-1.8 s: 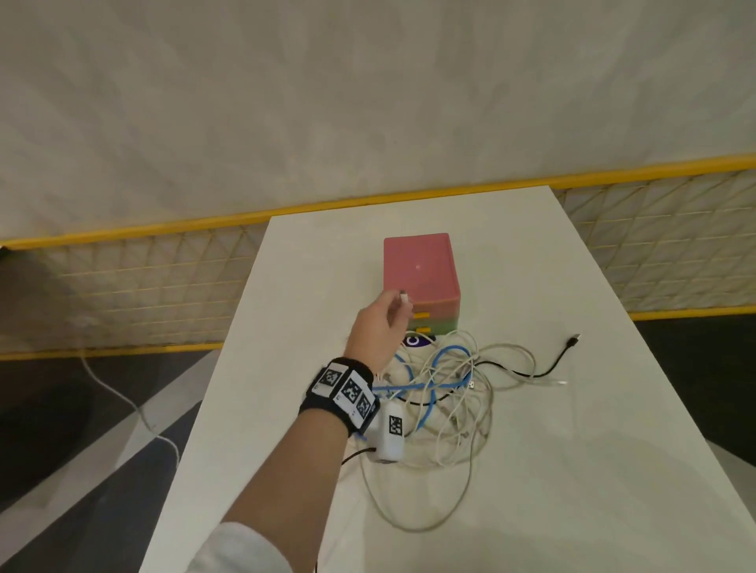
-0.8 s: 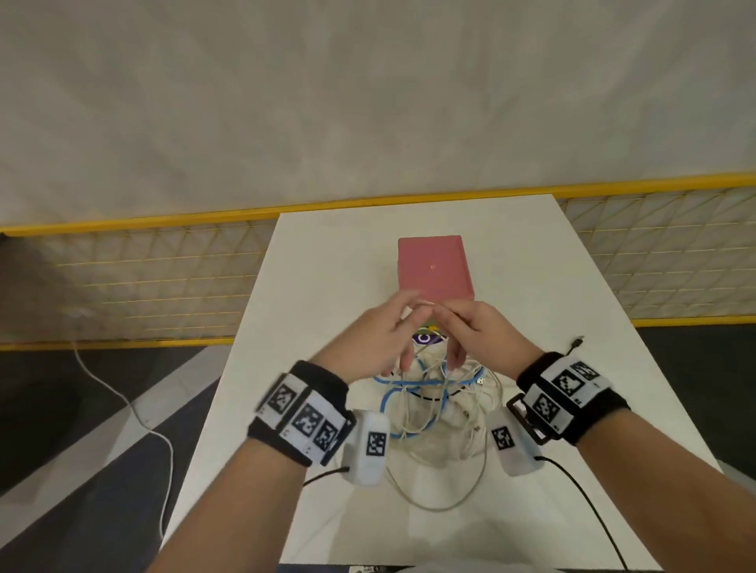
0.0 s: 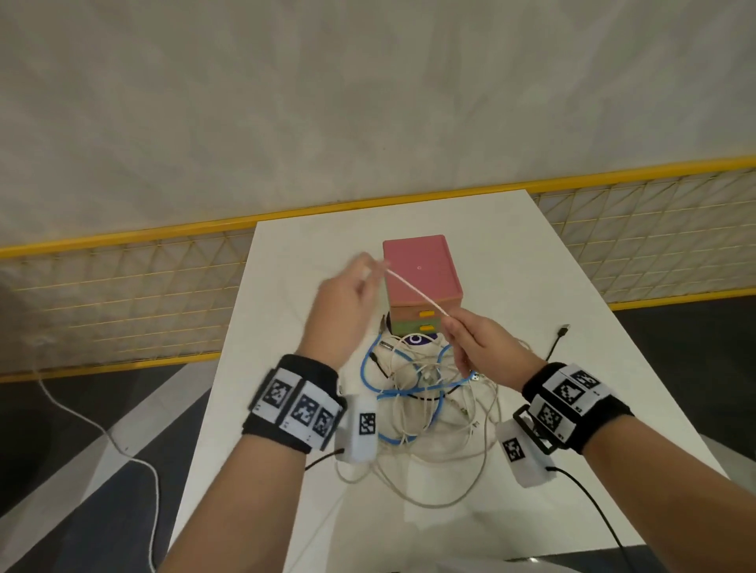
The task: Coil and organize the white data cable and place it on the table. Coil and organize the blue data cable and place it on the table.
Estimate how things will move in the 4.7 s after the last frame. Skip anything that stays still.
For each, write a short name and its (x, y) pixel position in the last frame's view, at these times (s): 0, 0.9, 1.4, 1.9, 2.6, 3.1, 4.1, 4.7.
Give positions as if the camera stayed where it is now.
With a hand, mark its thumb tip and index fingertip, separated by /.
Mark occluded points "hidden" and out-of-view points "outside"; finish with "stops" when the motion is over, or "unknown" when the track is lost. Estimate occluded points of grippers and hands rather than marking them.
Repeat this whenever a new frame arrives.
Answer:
thin white data cable: (418, 292) (434, 330) (433, 339) (410, 321) (412, 324) (390, 311) (253, 324) (262, 317)
blue data cable: (408, 393) (408, 393) (408, 393) (408, 393) (408, 393) (408, 393) (387, 400) (374, 385)
left hand: (384, 260)/(381, 274) (438, 326)/(428, 336) (430, 327)/(421, 340) (390, 304)/(388, 319) (416, 340)/(416, 275) (379, 326)/(385, 308) (329, 329)/(335, 345) (329, 314)/(350, 313)
right hand: (445, 320)/(452, 342) (442, 331)/(445, 353) (444, 344)/(445, 363) (439, 347)/(436, 361) (433, 336)/(429, 347) (421, 342)/(424, 355) (385, 348)/(391, 347) (377, 305)/(375, 295)

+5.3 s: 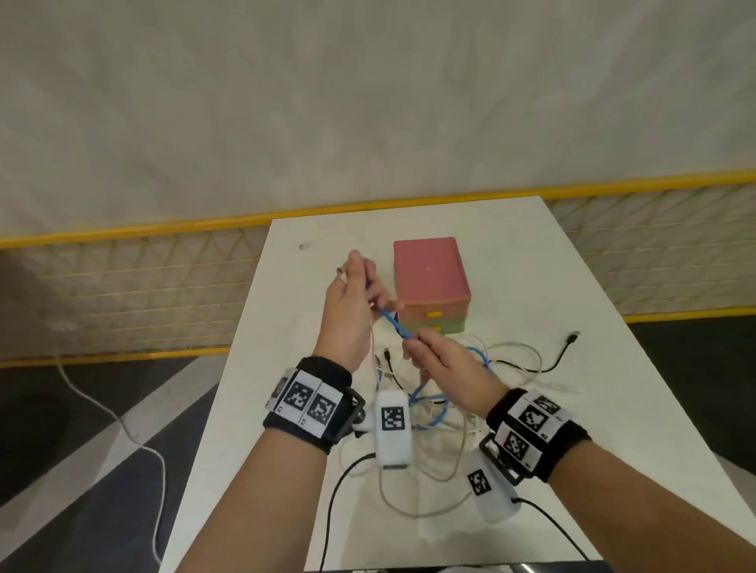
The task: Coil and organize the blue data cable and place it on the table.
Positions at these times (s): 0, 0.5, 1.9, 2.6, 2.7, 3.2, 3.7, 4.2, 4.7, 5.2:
thin white data cable: (369, 331) (328, 308) (310, 311) (361, 272) (359, 272) (360, 282) hidden hidden hidden (357, 286)
blue data cable: (416, 372) (435, 376) (447, 393) (399, 362) (413, 315) (401, 363) (401, 305) (387, 284) (365, 288) (378, 328)
left hand: (356, 251)/(375, 279) (416, 286)/(410, 300) (434, 311)/(422, 322) (406, 290)/(383, 309) (390, 282)/(374, 299) (402, 298)/(385, 310) (387, 259)/(376, 280) (360, 243)/(354, 265) (367, 270)/(358, 229) (395, 299)/(378, 305)
right hand: (409, 341)/(408, 355) (429, 308)/(434, 330) (431, 327)/(421, 335) (439, 347)/(439, 359) (437, 338)/(437, 351) (469, 360)/(447, 314) (448, 345)/(435, 342) (440, 344)/(425, 335) (434, 335)/(428, 347) (433, 353)/(437, 369)

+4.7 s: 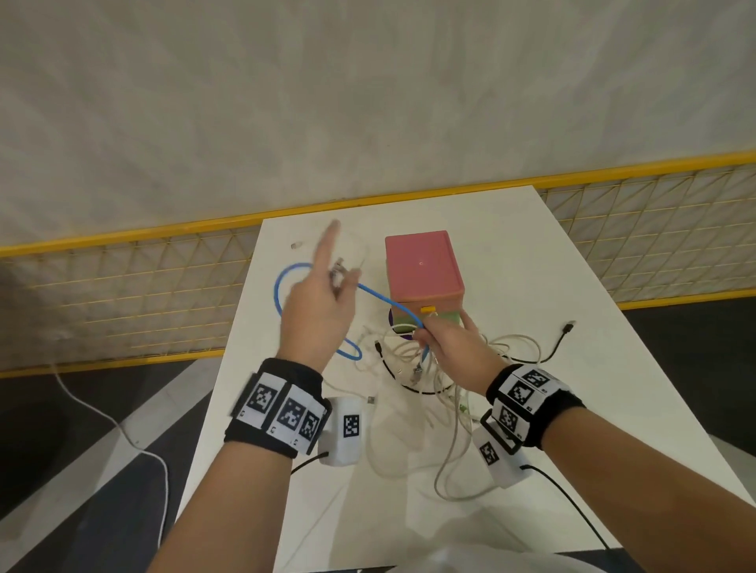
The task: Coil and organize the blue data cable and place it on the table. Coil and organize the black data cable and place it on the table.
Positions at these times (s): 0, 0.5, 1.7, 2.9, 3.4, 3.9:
thin white data cable: hidden (346, 284) (286, 329) (293, 319) (292, 321) hidden
blue data cable: (354, 286) (369, 326) (350, 323) (355, 307) (324, 338) (352, 281)
white data cable: hidden hidden (412, 407) (413, 357) (394, 333) (407, 340)
left hand: (354, 268)/(344, 227) (385, 296)/(369, 303) (376, 334)/(370, 352) (377, 325)/(383, 327) (367, 282)/(379, 286) (407, 293)/(412, 282)
right hand: (427, 331)/(421, 343) (426, 349)/(432, 365) (426, 398)/(413, 401) (422, 351)/(414, 345) (403, 336)/(398, 333) (420, 331)/(419, 350)

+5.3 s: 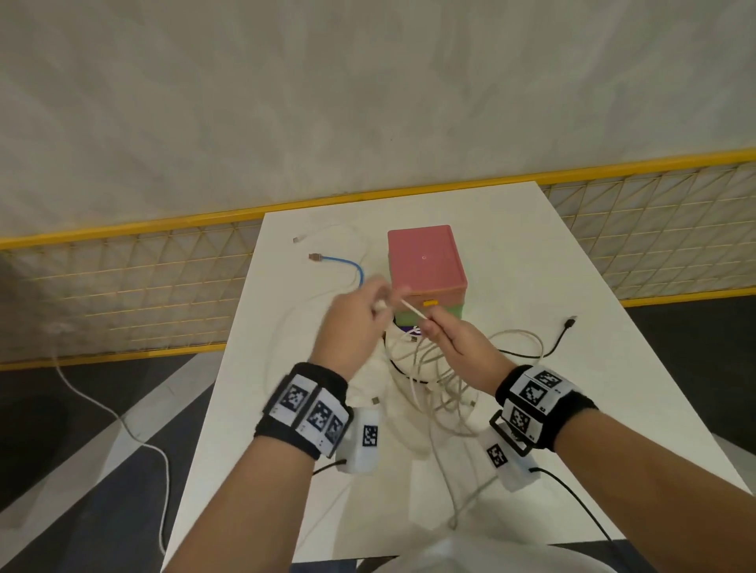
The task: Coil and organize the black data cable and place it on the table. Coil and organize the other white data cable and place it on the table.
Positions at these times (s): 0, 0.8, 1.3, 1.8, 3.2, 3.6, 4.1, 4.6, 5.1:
thin white data cable: (287, 313) (285, 320) (284, 324) (265, 329) (260, 328) (271, 324) (285, 317) (277, 317) (272, 324)
blue data cable: (358, 272) (355, 317) (357, 269) (352, 282) (341, 303) (349, 316) (353, 296) (351, 294) (352, 272)
white data cable: (413, 310) (400, 292) (414, 306) (331, 305) (291, 304) (300, 303) (312, 302) stops
black data cable: (467, 366) (467, 366) (467, 366) (467, 366) (345, 339) (358, 302) (418, 309) (351, 276) (295, 275)
left hand: (407, 290)/(389, 308) (348, 258)/(346, 262) (387, 289)/(380, 298) (351, 302)/(350, 288) (329, 293)/(338, 288) (329, 222)/(340, 257) (427, 312)/(416, 326) (426, 303)/(415, 308) (390, 293)/(382, 303)
right hand: (426, 324)/(427, 338) (453, 332)/(456, 348) (455, 341)/(453, 357) (381, 309)/(383, 317) (367, 313)/(362, 320) (412, 328)/(413, 348) (442, 313)/(440, 330) (440, 316)/(432, 330) (428, 325)/(423, 322)

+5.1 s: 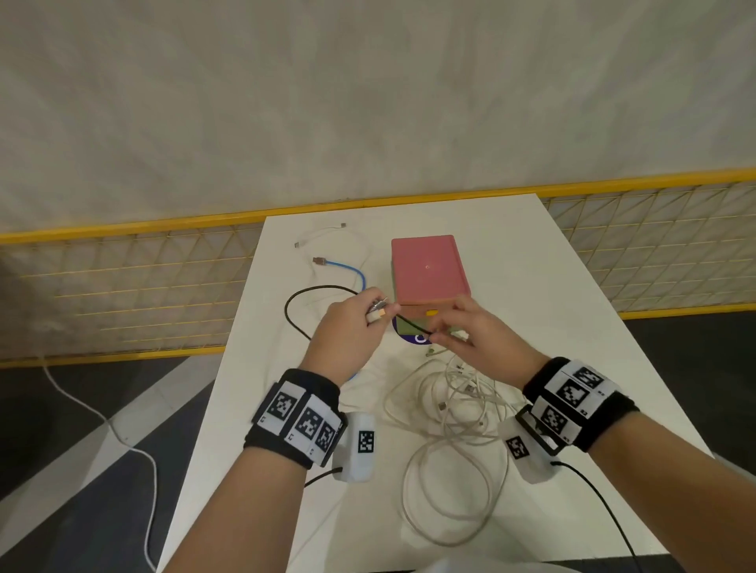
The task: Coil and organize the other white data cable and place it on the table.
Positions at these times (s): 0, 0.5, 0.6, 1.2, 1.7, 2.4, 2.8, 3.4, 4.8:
thin white data cable: (278, 331) (272, 338) (274, 336) (276, 325) (293, 321) (300, 326) hidden hidden hidden
blue data cable: (360, 281) (357, 290) (357, 289) (357, 310) (363, 282) (367, 284) (342, 266) (341, 264) (367, 352)
white data cable: (317, 305) (312, 301) (312, 300) (307, 295) (315, 286) (318, 293) hidden hidden hidden
black data cable: (319, 287) (320, 286) (319, 310) (319, 307) (337, 318) (333, 318) (323, 306) (321, 299) (372, 348)
long off-white data cable: (451, 442) (451, 442) (451, 442) (424, 397) (444, 399) (464, 408) (449, 417) (444, 311) (429, 294)
thick off-white data cable: (455, 399) (455, 399) (455, 399) (455, 399) (455, 399) (455, 399) (455, 399) (455, 399) (440, 354)
left hand: (398, 303)/(389, 313) (358, 306)/(352, 283) (362, 312)/(359, 294) (351, 300)/(346, 331) (404, 273)/(401, 304) (411, 303)/(417, 312) (396, 293)/(386, 239) (388, 266)/(387, 246) (383, 252)/(373, 279)
right hand: (434, 336)/(429, 333) (414, 296)/(409, 300) (423, 325)/(429, 334) (408, 335)/(410, 341) (411, 329)/(406, 332) (438, 309)/(438, 330) (443, 322)/(443, 343) (446, 330)/(447, 352) (453, 357)/(464, 338)

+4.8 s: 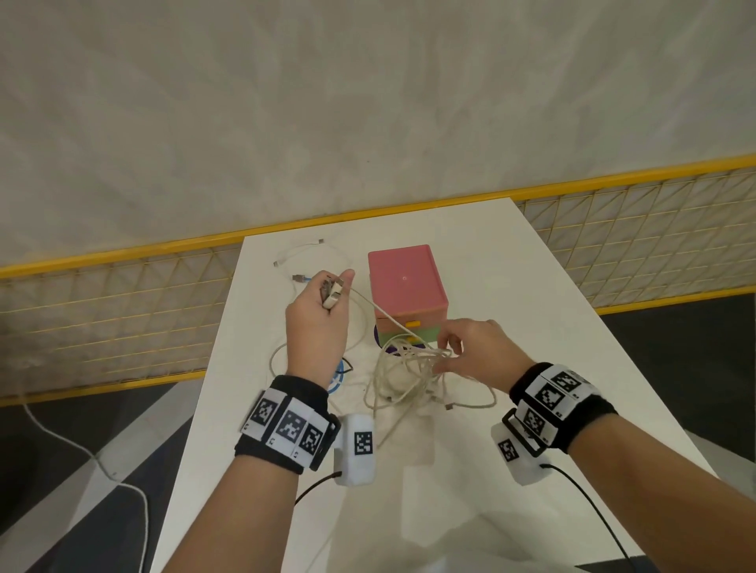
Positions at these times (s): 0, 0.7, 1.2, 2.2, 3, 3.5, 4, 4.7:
blue data cable: (339, 372) (338, 370) (341, 299) (327, 287) (328, 311) (334, 306) (301, 365) (326, 385)
white data cable: hidden hidden (292, 312) (288, 320) (282, 330) (285, 325) (288, 329) (283, 323)
black data cable: (347, 366) (326, 348) (312, 335) (309, 333) (324, 414) (336, 400) (350, 385) (340, 380)
long off-white data cable: (384, 314) (393, 304) (282, 355) (263, 376) (251, 407) (268, 395) (279, 348) (268, 334)
thick off-white data cable: (411, 369) (406, 381) (426, 407) (426, 407) (418, 418) (401, 409) (417, 408) (425, 409)
left hand: (349, 270)/(341, 297) (378, 261)/(379, 280) (406, 319)/(401, 278) (373, 329)/(352, 295) (338, 334)/(333, 364) (338, 324)/(336, 349) (369, 294)/(373, 308) (374, 295)/(374, 296)
right hand: (430, 368)/(441, 348) (396, 330)/(394, 329) (421, 333)/(410, 332) (388, 337)/(391, 343) (397, 395)/(387, 395) (390, 347)/(386, 342) (388, 337)/(390, 328) (426, 344)/(432, 353)

